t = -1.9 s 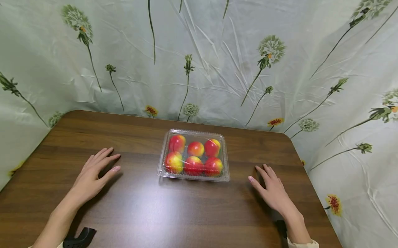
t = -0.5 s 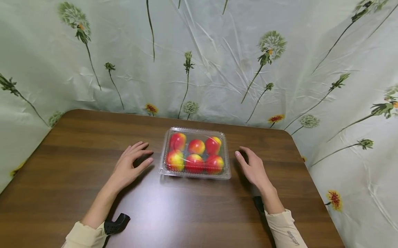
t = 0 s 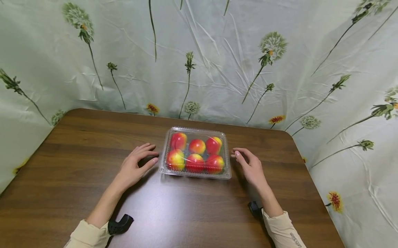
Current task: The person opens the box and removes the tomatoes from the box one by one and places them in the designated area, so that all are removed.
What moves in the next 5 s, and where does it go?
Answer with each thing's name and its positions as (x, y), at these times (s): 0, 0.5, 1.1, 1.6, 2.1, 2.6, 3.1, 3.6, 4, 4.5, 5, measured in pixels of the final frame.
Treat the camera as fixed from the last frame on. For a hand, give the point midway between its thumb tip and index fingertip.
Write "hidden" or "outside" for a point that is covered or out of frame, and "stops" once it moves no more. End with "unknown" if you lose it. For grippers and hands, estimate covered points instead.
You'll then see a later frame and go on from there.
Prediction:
left hand: (155, 158) (157, 158) (158, 160) (158, 161) (158, 162) (158, 162) (157, 163) (156, 168) stops
right hand: (234, 152) (231, 154) (227, 156) (227, 158) (227, 158) (225, 161) stops

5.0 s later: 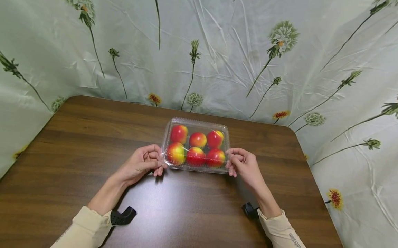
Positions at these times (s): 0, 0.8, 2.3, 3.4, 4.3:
right hand: (227, 156) (227, 156) (236, 141) (231, 128) (227, 129)

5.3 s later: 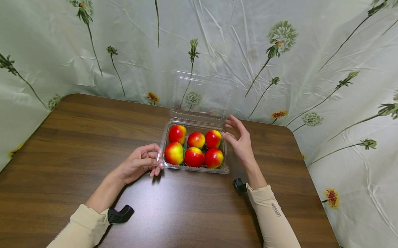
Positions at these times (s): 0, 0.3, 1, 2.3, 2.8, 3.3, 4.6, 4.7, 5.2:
left hand: (157, 160) (157, 160) (157, 159) (157, 160) (157, 160) (156, 159) (157, 157) (157, 156) (158, 151)
right hand: (225, 125) (224, 125) (223, 124) (221, 131) stops

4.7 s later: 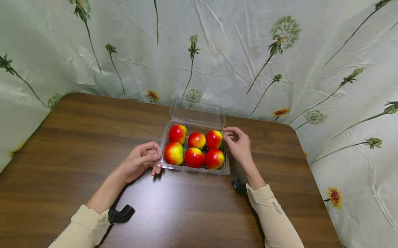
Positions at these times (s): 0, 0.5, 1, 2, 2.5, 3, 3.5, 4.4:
red and yellow tomato: (214, 139) (214, 139) (214, 139) (214, 139) (212, 139) (212, 139) (213, 139) (225, 125)
left hand: (157, 156) (158, 150) (159, 139) stops
right hand: (223, 133) (222, 132) (218, 136) (214, 137) (210, 139) (211, 139) (211, 138) (226, 122)

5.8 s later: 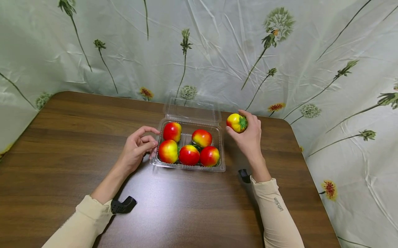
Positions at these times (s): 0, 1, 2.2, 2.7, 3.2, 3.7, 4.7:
red and yellow tomato: (237, 123) (236, 131) stops
right hand: (232, 119) (233, 130) (233, 128) (233, 124) (224, 126) (214, 131) (205, 139)

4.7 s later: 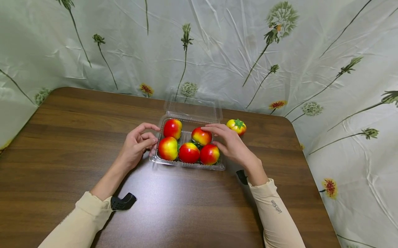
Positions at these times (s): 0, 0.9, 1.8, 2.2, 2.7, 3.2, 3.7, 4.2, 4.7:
red and yellow tomato: (210, 154) (210, 154) (210, 154) (209, 154) (209, 155) (210, 152) (211, 144) (214, 136) (218, 129)
red and yellow tomato: (201, 136) (193, 136) stops
right hand: (206, 137) (203, 135) (205, 155) (205, 154) (205, 155) (206, 153) (205, 145) (210, 137) (214, 129)

